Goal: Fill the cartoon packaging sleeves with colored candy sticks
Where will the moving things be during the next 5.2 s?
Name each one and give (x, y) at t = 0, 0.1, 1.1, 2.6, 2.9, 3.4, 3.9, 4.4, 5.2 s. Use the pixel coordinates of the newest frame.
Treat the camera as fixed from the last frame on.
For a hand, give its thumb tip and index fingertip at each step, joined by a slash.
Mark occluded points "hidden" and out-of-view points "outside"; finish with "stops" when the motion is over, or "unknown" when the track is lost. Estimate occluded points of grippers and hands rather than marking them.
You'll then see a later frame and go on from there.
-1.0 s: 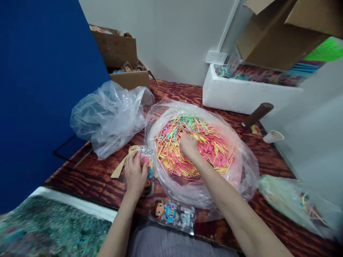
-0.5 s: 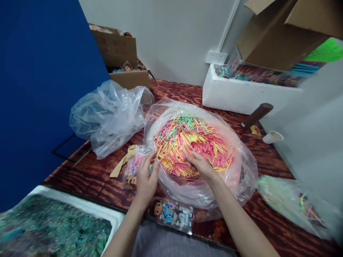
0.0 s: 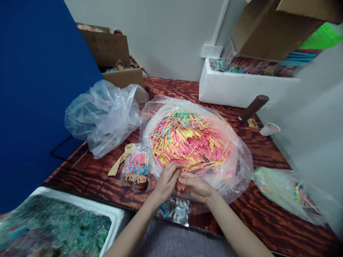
cartoon packaging sleeve: (173, 210) (173, 210) (172, 203) (160, 187) (162, 188) (166, 189) (169, 192) (169, 192) (169, 188)
bunch of pink and yellow candy sticks: (181, 181) (181, 184) (192, 183) (205, 156) (202, 158) (196, 162) (189, 156) (182, 166) (171, 179)
left hand: (180, 170)/(186, 167) (182, 174)/(188, 166) (170, 195)/(171, 199) (160, 174)/(159, 183) (163, 175)/(163, 177) (165, 177)/(169, 179) (170, 181)/(174, 182) (168, 181)/(172, 181) (164, 177)/(167, 174)
right hand: (179, 180)/(181, 185) (179, 185)/(179, 187) (190, 183)/(183, 185) (203, 160)/(202, 163) (201, 162)/(198, 162) (192, 166)/(190, 162) (181, 159)/(174, 160) (177, 165)/(169, 167) (176, 173)/(170, 174)

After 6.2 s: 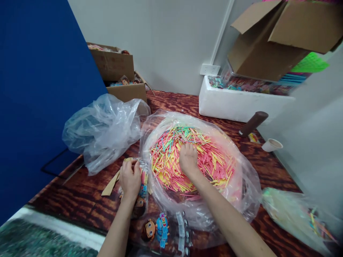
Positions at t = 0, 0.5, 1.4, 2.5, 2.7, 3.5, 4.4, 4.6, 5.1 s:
cartoon packaging sleeve: (143, 188) (141, 187) (136, 184) stops
cartoon packaging sleeve: (165, 231) (165, 231) (165, 231) (169, 236) (169, 236) (181, 209) (163, 188) (167, 194) (168, 204)
bunch of pink and yellow candy sticks: (144, 177) (141, 175) (138, 173) stops
bunch of yellow and pink candy sticks: hidden (184, 147) (207, 192) (205, 204) (205, 204) (213, 200) (220, 201) (217, 201) (214, 196)
left hand: (138, 162)/(138, 161) (134, 168)/(133, 161) (172, 194)/(173, 185) (165, 222)/(168, 220) (167, 224)/(164, 231) (175, 204)/(178, 197) (169, 176)/(167, 172) (175, 182)/(172, 184) (177, 191)/(174, 191)
right hand: (184, 150)/(181, 149) (185, 150)/(183, 152) (202, 192)/(199, 194) (200, 204)/(195, 203) (200, 204)/(195, 203) (208, 199)/(203, 199) (213, 200)/(207, 198) (211, 200)/(205, 198) (212, 195)/(207, 194)

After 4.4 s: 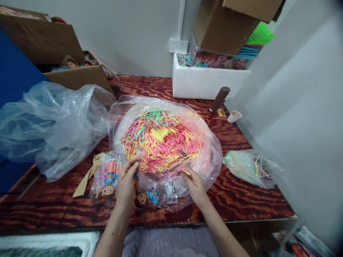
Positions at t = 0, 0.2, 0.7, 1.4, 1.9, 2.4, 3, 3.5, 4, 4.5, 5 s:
cartoon packaging sleeve: (138, 175) (143, 179) (144, 187) (147, 189) (152, 188) (157, 188) (152, 190) (114, 182) (119, 179) (108, 174) (107, 180)
bunch of yellow and pink candy sticks: (186, 172) (184, 173) (184, 169) (175, 152) (184, 149) (166, 158) (154, 182) (114, 176) (117, 170) (113, 169) (109, 169)
left hand: (139, 162)/(139, 159) (145, 166)/(144, 168) (149, 173)/(146, 175) (145, 175)/(145, 177) (147, 176)/(151, 176) (152, 176)/(156, 178) (148, 178)/(152, 174) (105, 172)/(107, 169) (108, 168)/(105, 161) (120, 170)/(122, 164) (134, 170)/(137, 165)
right hand: (181, 173)/(176, 172) (179, 173)/(174, 173) (181, 169)/(177, 169) (175, 157)/(173, 159) (177, 151)/(177, 152) (161, 153)/(159, 155) (151, 176)/(146, 178) (163, 168)/(161, 170) (157, 140)/(156, 140) (159, 139)/(155, 139) (163, 146)/(165, 148)

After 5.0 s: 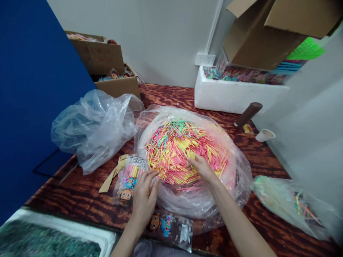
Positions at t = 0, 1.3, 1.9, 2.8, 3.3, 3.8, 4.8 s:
cartoon packaging sleeve: (169, 226) (169, 226) (170, 227) (171, 207) (176, 209) (174, 209) (137, 189)
bunch of yellow candy sticks: (191, 156) (195, 189) (195, 190) (199, 189) (201, 175) (189, 181) (138, 187)
left hand: (158, 179)/(161, 173) (175, 224)/(176, 222) (163, 216)/(172, 208) (173, 197)/(172, 203) (176, 200)/(182, 199) (174, 201)/(181, 197) (136, 184)/(138, 183)
right hand: (187, 158)/(188, 161) (192, 192)/(187, 188) (191, 193)/(187, 190) (194, 190)/(192, 186) (204, 170)/(201, 171) (185, 182)/(181, 182) (182, 173)/(179, 174)

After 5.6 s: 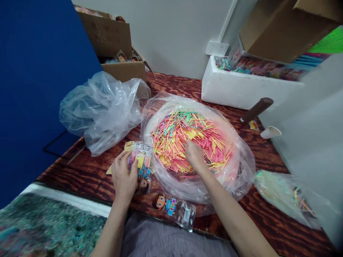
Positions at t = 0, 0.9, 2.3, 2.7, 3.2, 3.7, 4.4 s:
cartoon packaging sleeve: (174, 208) (174, 208) (171, 204) (176, 193) (178, 172) (168, 174) (181, 192)
bunch of pink candy sticks: hidden (193, 153) (199, 187) (199, 186) (199, 186) (199, 186) (201, 165)
left hand: (135, 160)/(133, 153) (174, 160)/(174, 149) (179, 202)/(180, 204) (175, 190)/(175, 192) (176, 168)/(181, 165) (171, 164)/(171, 165) (182, 180)/(184, 181)
right hand: (185, 145)/(184, 146) (190, 158)/(188, 159) (195, 187)/(191, 186) (195, 186)/(191, 186) (195, 186)/(191, 186) (195, 186)/(191, 186) (203, 158)/(199, 159)

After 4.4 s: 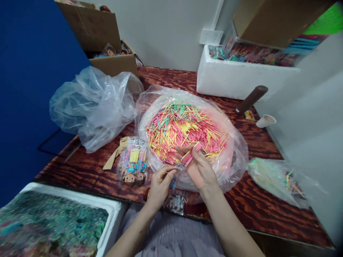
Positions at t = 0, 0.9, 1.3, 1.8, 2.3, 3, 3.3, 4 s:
cartoon packaging sleeve: (173, 181) (175, 189) (175, 189) (175, 187) (174, 179) (140, 162) (136, 174) (136, 174)
cartoon packaging sleeve: (168, 201) (168, 201) (168, 201) (168, 201) (168, 201) (168, 201) (168, 201) (176, 191)
bunch of pink candy sticks: (191, 154) (189, 158) (193, 161) (193, 162) (177, 172) (140, 156) (140, 159) (141, 166)
left hand: (174, 170)/(177, 171) (178, 175)/(174, 176) (178, 174)/(177, 177) (176, 172)/(177, 177) (172, 168)/(175, 165) (134, 152)/(134, 152) (148, 163)/(148, 157) (174, 184)/(174, 191)
right hand: (193, 147)/(189, 148) (189, 154)/(185, 156) (193, 155)/(190, 156) (192, 156)/(192, 156) (180, 163)/(182, 149) (179, 172)/(176, 175) (183, 187)/(184, 186) (185, 187)/(183, 189)

